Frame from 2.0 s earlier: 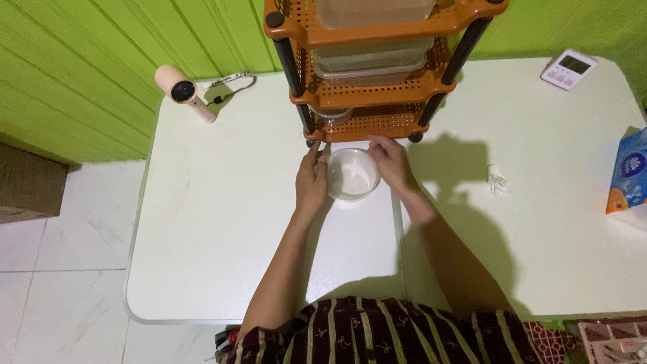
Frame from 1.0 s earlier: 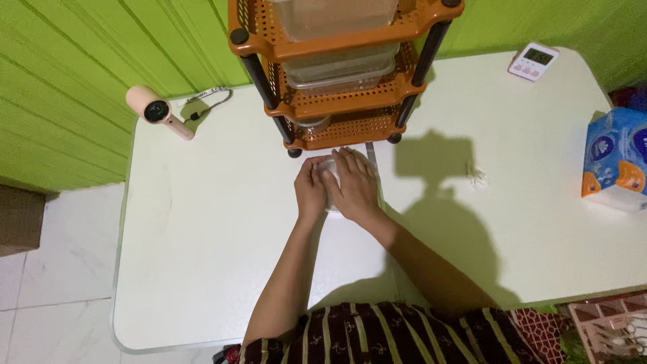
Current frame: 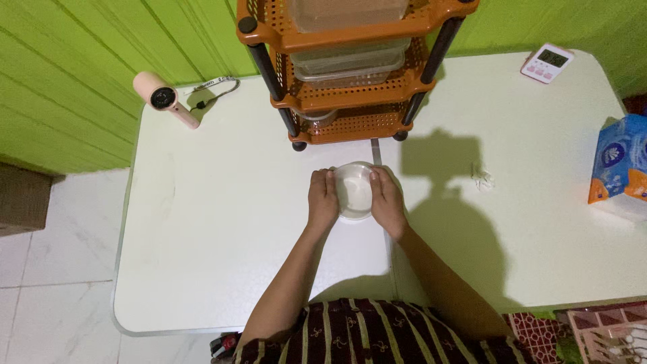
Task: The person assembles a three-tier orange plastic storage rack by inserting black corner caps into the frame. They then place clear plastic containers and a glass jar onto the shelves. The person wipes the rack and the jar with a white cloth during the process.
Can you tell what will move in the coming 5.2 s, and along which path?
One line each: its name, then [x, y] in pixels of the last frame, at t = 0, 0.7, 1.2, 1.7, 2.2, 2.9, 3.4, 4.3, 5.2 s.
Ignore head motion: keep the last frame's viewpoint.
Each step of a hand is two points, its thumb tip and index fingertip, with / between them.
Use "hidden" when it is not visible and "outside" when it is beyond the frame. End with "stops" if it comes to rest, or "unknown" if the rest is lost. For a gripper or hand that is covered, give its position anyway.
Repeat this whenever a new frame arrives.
small round clear lidded container: [355, 189] [372, 187] [355, 184] [347, 186] [350, 193] [350, 191] [361, 188] [357, 183] [349, 166]
crumpled white tissue: [481, 178] [481, 178] [487, 171] [356, 177] [358, 169] [358, 165] [368, 150] [368, 141] [366, 192]
left hand: [328, 171]/[335, 172] [346, 182]/[354, 177] [341, 205]/[333, 165] [360, 207]/[343, 164] [363, 210]/[351, 169] [361, 213]/[348, 171] [368, 214]/[346, 175] [365, 201]/[347, 164] [360, 180]/[330, 161]
right hand: [374, 171]/[368, 169] [395, 172]/[378, 161] [477, 178]/[478, 165] [358, 207]/[348, 186] [363, 202]/[358, 173] [367, 197]/[358, 173] [406, 161]/[377, 149] [390, 163]/[369, 148] [375, 180]/[358, 179]

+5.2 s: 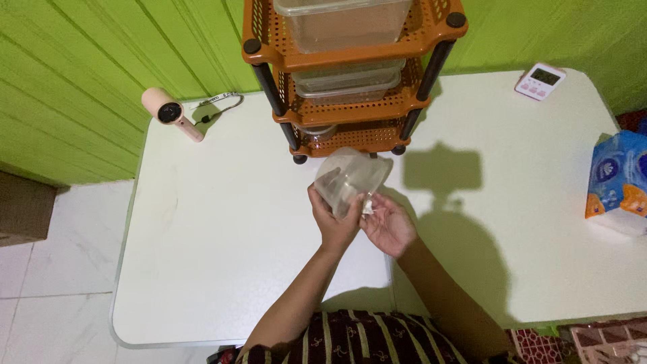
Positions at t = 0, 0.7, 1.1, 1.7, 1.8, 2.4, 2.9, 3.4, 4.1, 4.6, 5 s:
small round clear lidded container: [351, 181] [337, 179] [360, 180] [377, 129] [375, 132] [375, 126] [375, 128] [375, 126] [370, 128] stops
crumpled white tissue: [368, 206] [420, 205] [448, 205] stops
left hand: [362, 195]/[332, 176] [296, 182]/[323, 172] [305, 179]/[333, 178] [318, 142]/[341, 139] [322, 137]/[346, 132] [338, 132]/[349, 125] [344, 134]/[356, 124] [342, 133]/[353, 124] [331, 188]/[323, 159] [333, 198]/[310, 174] [333, 200]/[310, 177]
right hand: [376, 194]/[359, 193] [422, 204]/[426, 186] [380, 190]/[381, 169] [381, 128]/[377, 129] [379, 128]/[378, 126] [376, 133]/[376, 125] [379, 132]/[376, 123] [381, 132]/[386, 123] [386, 171]/[391, 151] [365, 192]/[379, 163] [365, 197]/[379, 166]

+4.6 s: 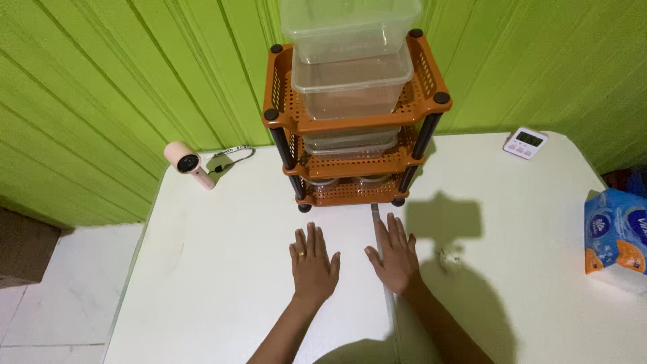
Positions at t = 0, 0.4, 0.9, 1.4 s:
left hand: [337, 254]/[315, 229] [337, 256]/[315, 231] [337, 257]/[315, 232] [334, 260]/[335, 240]
right hand: [368, 248]/[381, 220] [368, 253]/[381, 223] [368, 253]/[381, 224] [388, 245]/[394, 229]

